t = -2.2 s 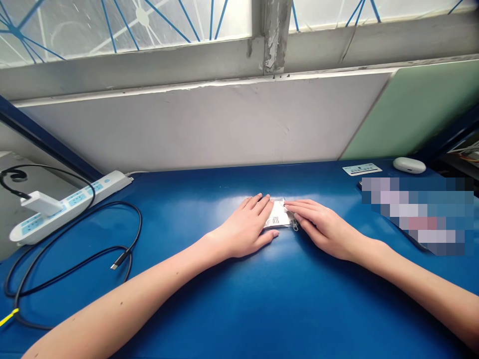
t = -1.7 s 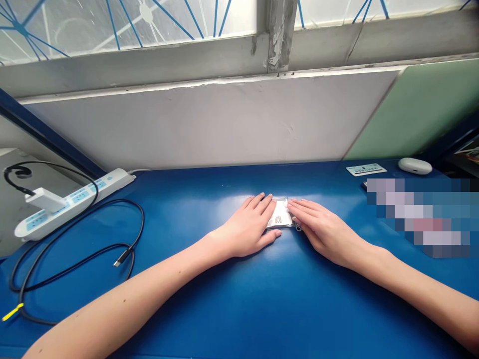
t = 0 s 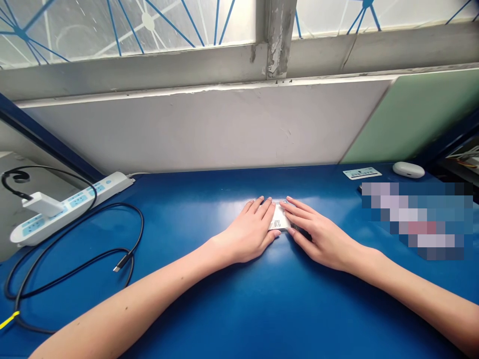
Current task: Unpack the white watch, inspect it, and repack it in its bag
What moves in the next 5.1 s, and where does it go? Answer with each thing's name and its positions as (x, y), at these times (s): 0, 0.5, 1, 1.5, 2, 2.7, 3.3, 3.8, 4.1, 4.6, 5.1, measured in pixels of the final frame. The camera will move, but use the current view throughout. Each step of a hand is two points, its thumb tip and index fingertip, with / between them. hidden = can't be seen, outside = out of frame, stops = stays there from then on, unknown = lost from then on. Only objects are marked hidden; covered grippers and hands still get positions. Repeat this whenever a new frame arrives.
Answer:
clear plastic bag with white label: (276, 216) (278, 215) (285, 221) (306, 197) (296, 224) (288, 225) (284, 225) (284, 222) stops
white wristwatch: hidden hidden hidden (308, 195) (295, 219) (286, 221) (283, 221) (283, 219) stops
left hand: (280, 233)/(277, 207) (279, 231)/(276, 207) (284, 237)/(287, 211) (281, 231)/(272, 194) (288, 262)/(285, 196) (281, 254)/(279, 205) (276, 251)/(276, 206) (279, 253)/(277, 205) (275, 246)/(273, 202) stops
right hand: (291, 231)/(274, 213) (301, 218)/(284, 207) (304, 213)/(293, 214) (321, 191)/(319, 190) (303, 202)/(298, 203) (298, 235)/(287, 202) (298, 248)/(287, 199) (298, 243)/(286, 198) (288, 235)/(282, 196) (288, 236)/(282, 197) (292, 237)/(285, 196)

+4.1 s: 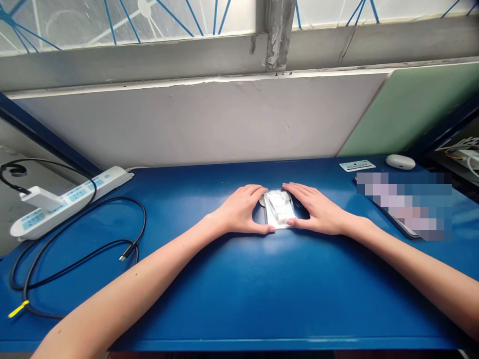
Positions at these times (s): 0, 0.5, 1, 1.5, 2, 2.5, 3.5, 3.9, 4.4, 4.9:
left hand: (274, 234)/(272, 193) (273, 234)/(273, 195) (275, 235)/(273, 195) (275, 235)/(273, 193) (275, 234)/(271, 192) (267, 217)/(272, 193) (271, 225)/(268, 195) (270, 225)/(268, 195) (269, 223)/(269, 194) (269, 220)/(268, 192)
right hand: (287, 224)/(280, 188) (286, 225)/(281, 189) (291, 226)/(283, 188) (296, 216)/(287, 186) (294, 227)/(285, 188) (297, 204)/(290, 191) (299, 217)/(288, 190) stops

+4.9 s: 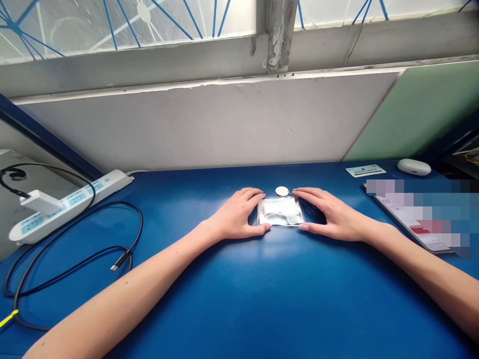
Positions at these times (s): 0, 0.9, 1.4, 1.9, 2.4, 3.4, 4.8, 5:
left hand: (270, 229)/(269, 198) (270, 231)/(268, 198) (270, 232)/(266, 197) (268, 219)/(269, 206) (266, 224)/(269, 190) (270, 234)/(269, 201) (245, 180)/(266, 183) (234, 170)/(258, 179)
right hand: (301, 228)/(292, 194) (301, 230)/(292, 194) (301, 230)/(292, 194) (303, 224)/(287, 209) (300, 208)/(293, 195) (304, 234)/(292, 192) stops

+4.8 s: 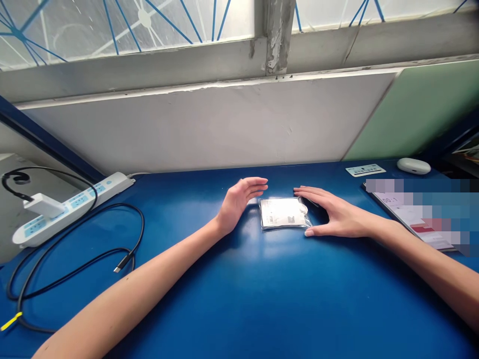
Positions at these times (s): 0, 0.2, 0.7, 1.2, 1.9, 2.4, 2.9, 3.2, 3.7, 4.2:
left hand: (246, 181)/(267, 184) (235, 171)/(259, 180) (283, 233)/(281, 200) (284, 228)/(282, 199) (283, 228)/(282, 201) (281, 231)/(280, 203) (281, 233)/(276, 202) (279, 228)/(275, 203) (278, 230)/(275, 203) (280, 233)/(275, 202)
right hand: (307, 234)/(294, 193) (306, 234)/(293, 193) (298, 222)/(292, 197) (299, 214)/(289, 200) (308, 210)/(289, 195) (309, 207)/(297, 204) (306, 210)/(294, 210) (304, 214)/(293, 206) (303, 220)/(294, 209) (301, 217)/(295, 216)

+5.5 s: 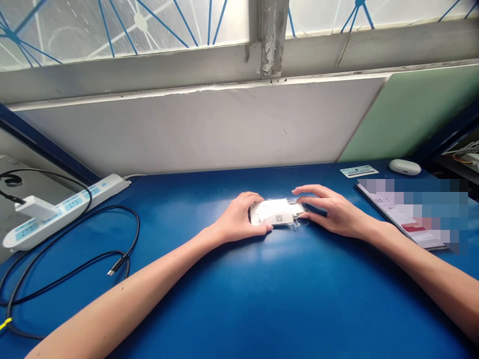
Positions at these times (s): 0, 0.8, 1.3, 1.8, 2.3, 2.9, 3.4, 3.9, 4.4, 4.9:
clear plastic bag with white label: (273, 212) (275, 214) (275, 214) (275, 213) (275, 214) (275, 213) (279, 216) (297, 219) stops
white wristwatch: (297, 209) (300, 213) (303, 211) (305, 211) (304, 211) (302, 203) (305, 190) (293, 210) (306, 192) (281, 192)
left hand: (271, 230)/(267, 205) (273, 232)/(271, 205) (272, 231)/(270, 205) (271, 231)/(270, 206) (271, 231)/(270, 207) (271, 232)/(268, 208) (276, 235)/(271, 203) (285, 222)/(286, 202) (277, 205)/(282, 210) (296, 201)/(302, 220)
right hand: (303, 213)/(294, 207) (298, 220)/(292, 211) (301, 222)/(299, 205) (302, 222)/(299, 211) (299, 219)/(291, 210) (309, 205)/(301, 199) (316, 193)/(308, 188) (299, 214)/(292, 206) (294, 198)/(297, 197) (284, 155)/(255, 168)

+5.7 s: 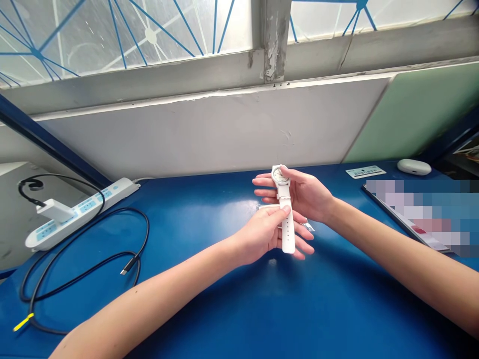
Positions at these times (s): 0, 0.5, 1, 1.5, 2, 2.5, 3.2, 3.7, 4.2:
left hand: (294, 203)/(305, 223) (292, 201)/(304, 218) (291, 203)/(303, 218) (293, 204)/(306, 222) (290, 204)/(302, 219) (293, 203)/(304, 215) (305, 211)/(310, 220) (298, 215)/(310, 217) (297, 216)/(307, 212)
right hand: (278, 167)/(262, 177) (281, 165)/(261, 173) (281, 165)/(260, 174) (284, 162)/(261, 173) (283, 167)/(259, 171) (276, 164)/(273, 175) (277, 166)/(262, 167) (285, 158)/(260, 172) (289, 161)/(261, 169)

